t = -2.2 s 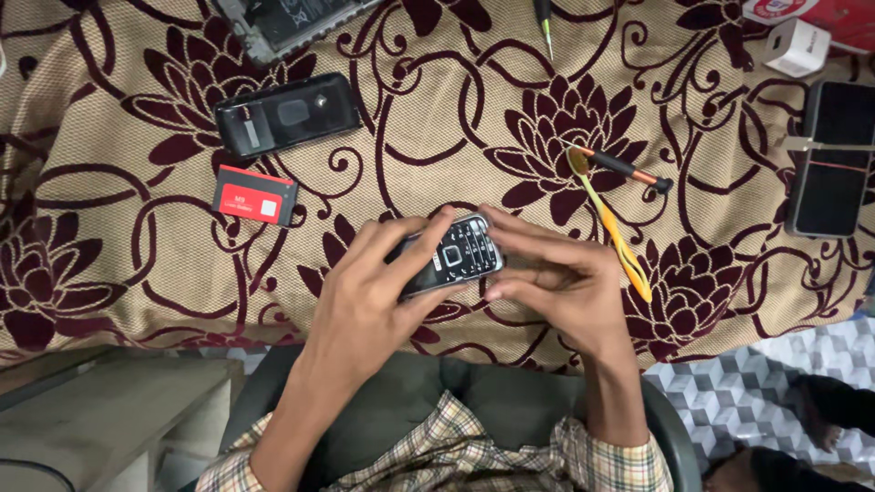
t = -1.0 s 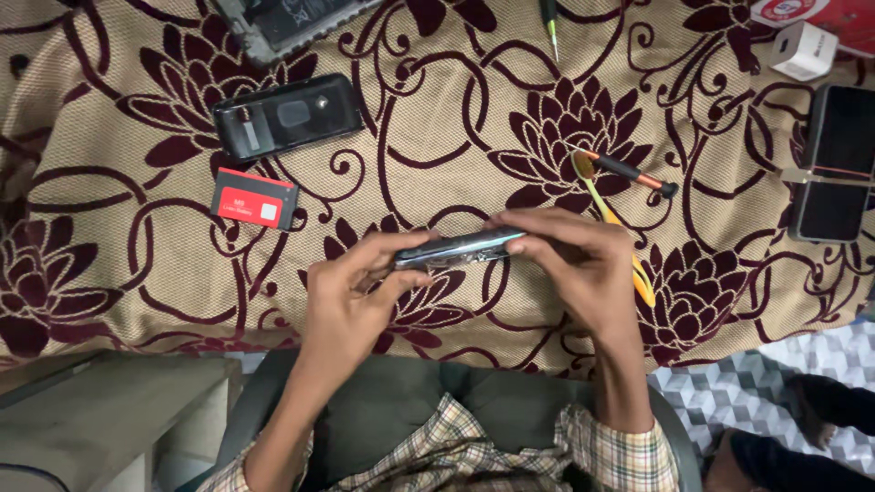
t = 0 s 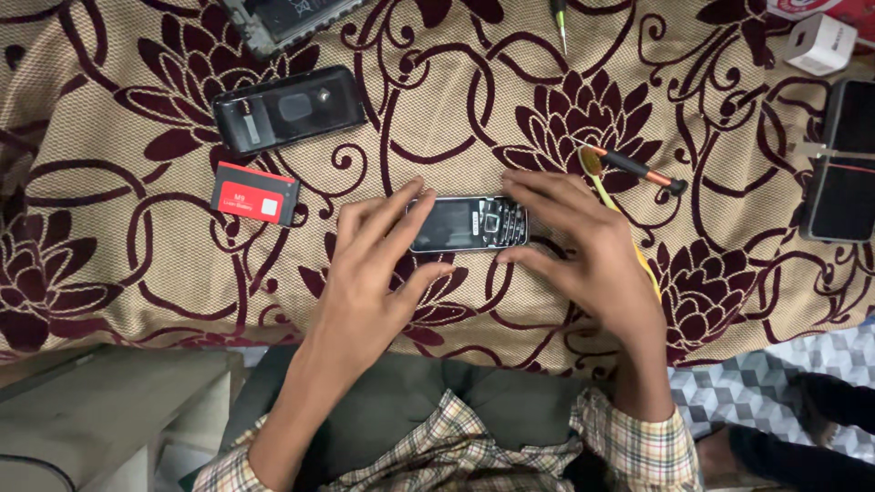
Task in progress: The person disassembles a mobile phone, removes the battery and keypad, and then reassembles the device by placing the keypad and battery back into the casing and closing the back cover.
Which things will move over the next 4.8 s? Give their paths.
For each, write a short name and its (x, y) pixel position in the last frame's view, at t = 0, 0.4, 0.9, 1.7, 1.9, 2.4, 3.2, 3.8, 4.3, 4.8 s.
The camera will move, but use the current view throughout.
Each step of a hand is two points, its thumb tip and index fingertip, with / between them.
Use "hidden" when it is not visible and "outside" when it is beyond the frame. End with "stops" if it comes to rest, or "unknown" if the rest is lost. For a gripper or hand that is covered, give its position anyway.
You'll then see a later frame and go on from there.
black keypad phone body: (468, 224) (468, 222) (468, 222) (470, 222) (468, 220) (468, 238) (477, 240) (485, 239) stops
silver-rimmed phone front cover: (468, 224) (430, 185) (390, 159) stops
left hand: (446, 272)/(429, 197) (400, 236)/(364, 165) (429, 253)/(401, 192) (423, 251)/(440, 212) (409, 258)/(439, 217) (437, 283)/(406, 175) (407, 270)/(423, 238) (403, 276)/(431, 236) (415, 277)/(436, 246) (409, 282)/(439, 247)
right hand: (498, 264)/(503, 184) (514, 254)/(558, 144) (494, 258)/(511, 155) (491, 261)/(487, 220) (492, 258)/(487, 214) (464, 278)/(441, 218) (469, 276)/(460, 213) (479, 275)/(475, 205) stops

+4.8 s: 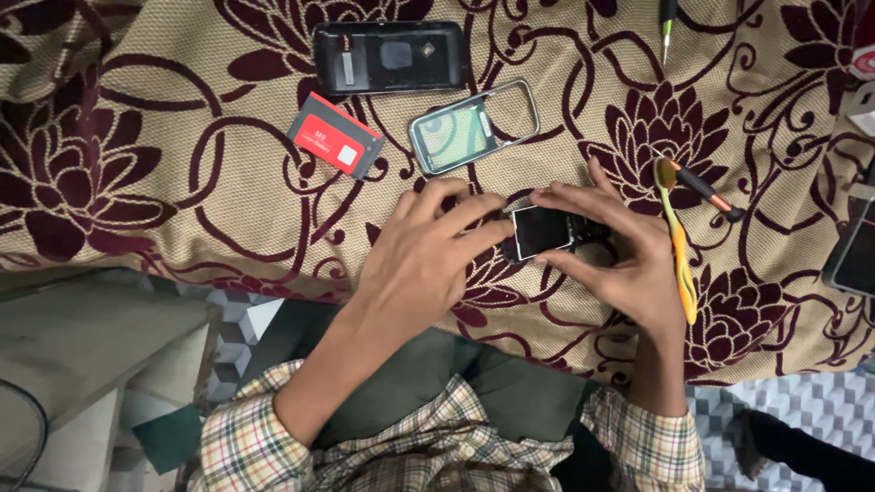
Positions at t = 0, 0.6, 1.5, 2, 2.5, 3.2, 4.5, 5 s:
left hand: (461, 258)/(504, 228) (507, 244)/(509, 216) (503, 247)/(506, 225) (500, 257)/(504, 248) (501, 261)/(511, 232) (499, 261)/(502, 240) (513, 251)/(517, 241) (517, 259)/(516, 242)

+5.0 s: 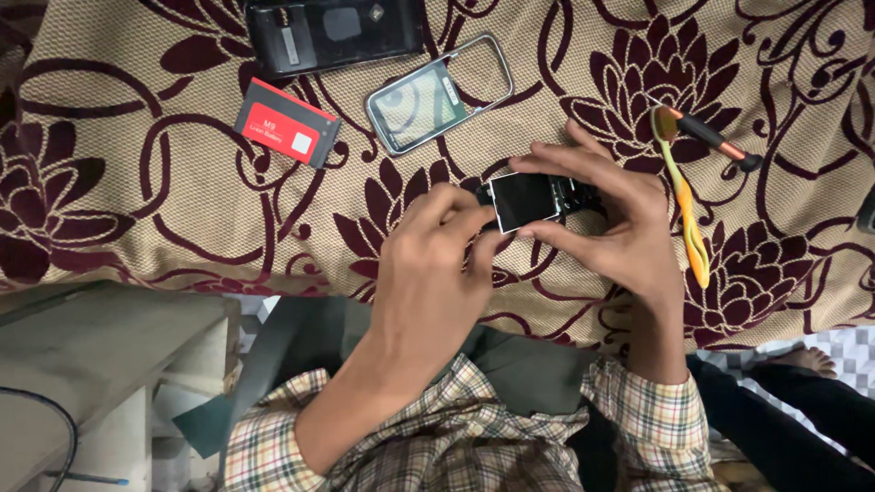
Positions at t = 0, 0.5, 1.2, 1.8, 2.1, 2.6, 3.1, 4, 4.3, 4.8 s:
left hand: (491, 234)/(487, 215) (473, 228)/(485, 224) (464, 229)/(473, 175) (485, 218)/(505, 161) (472, 225)/(487, 176) (514, 248)/(503, 173) (501, 230)/(515, 164) (506, 239)/(517, 160) (509, 229)/(519, 154) (509, 222)/(515, 153)
right hand: (518, 238)/(534, 148) (518, 238)/(530, 151) (519, 240)/(514, 208) (588, 206)/(600, 172) (581, 211)/(583, 180) (574, 210)/(570, 170) (568, 227)/(572, 145) (554, 229)/(624, 115) (562, 237)/(630, 129) (569, 228)/(615, 138)

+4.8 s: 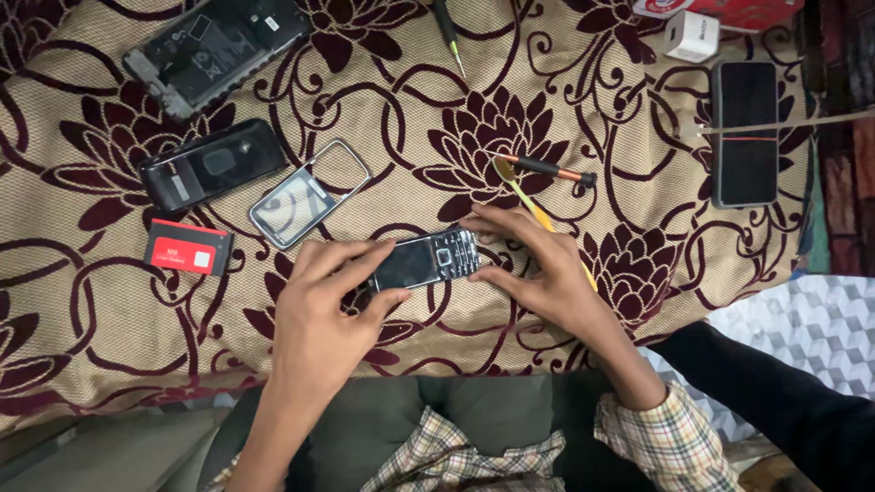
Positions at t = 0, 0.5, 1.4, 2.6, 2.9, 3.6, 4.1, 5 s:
left hand: (405, 294)/(390, 239) (395, 300)/(383, 242) (363, 288)/(371, 237) (428, 310)/(408, 235) (432, 298)/(437, 257) (399, 291)/(399, 241) (398, 293)/(408, 259) (378, 299)/(410, 262)
right hand: (469, 283)/(473, 204) (470, 282)/(464, 251) (463, 281)/(462, 212) (459, 287)/(460, 212) (460, 293)/(465, 213) (466, 288)/(467, 212) (466, 283)/(460, 254) (454, 284)/(448, 256)

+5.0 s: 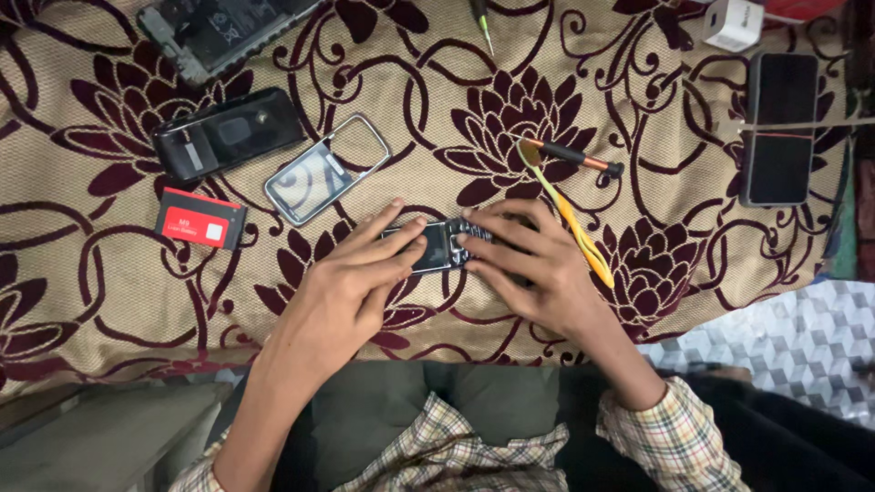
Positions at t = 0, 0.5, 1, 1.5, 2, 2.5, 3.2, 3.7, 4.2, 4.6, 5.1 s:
silver-rimmed phone front cover: (327, 169) (327, 169) (327, 169) (331, 165) (442, 246) (439, 244) (451, 239) (446, 244) (435, 241) (437, 238) (423, 228)
left hand: (392, 278)/(426, 243) (394, 275)/(425, 240) (400, 276)/(425, 240) (366, 195)/(330, 95) (459, 279)/(473, 205) (452, 275)/(467, 230) (437, 266)/(463, 230) (443, 282)/(468, 235) (435, 279)/(458, 228) (440, 280)/(461, 235) (436, 267)/(425, 177)
right hand: (470, 268)/(466, 239) (470, 275)/(467, 243) (468, 274)/(466, 243) (494, 277)/(519, 209) (532, 228)/(536, 206) (512, 233)/(502, 221) (498, 268)/(489, 218) (499, 264)/(496, 229) (502, 264)/(505, 250) (502, 255)/(505, 241) (493, 245)/(489, 229)

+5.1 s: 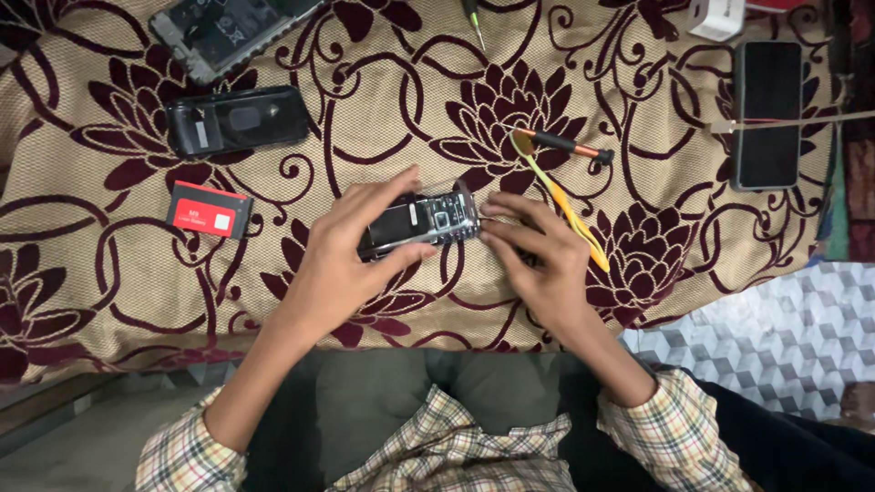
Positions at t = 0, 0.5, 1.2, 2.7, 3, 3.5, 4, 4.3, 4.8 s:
silver-rimmed phone front cover: (417, 219) (342, 183) (365, 249) (365, 245) (362, 244) (364, 248) (363, 240) (407, 243) (409, 227)
left hand: (430, 256)/(416, 168) (366, 205)/(363, 146) (380, 265)/(381, 223) (380, 265)/(386, 221) (383, 273)/(383, 217) (383, 272)/(381, 200) (377, 286)/(378, 198) (428, 289)/(397, 187) (423, 265)/(401, 183)
right hand: (487, 237)/(482, 220) (472, 242)/(479, 221) (474, 241)/(476, 224) (445, 259)/(444, 195) (451, 247)/(487, 198) (454, 245)/(477, 207) (447, 251)/(476, 206) (458, 261)/(477, 188) (450, 256)/(438, 216)

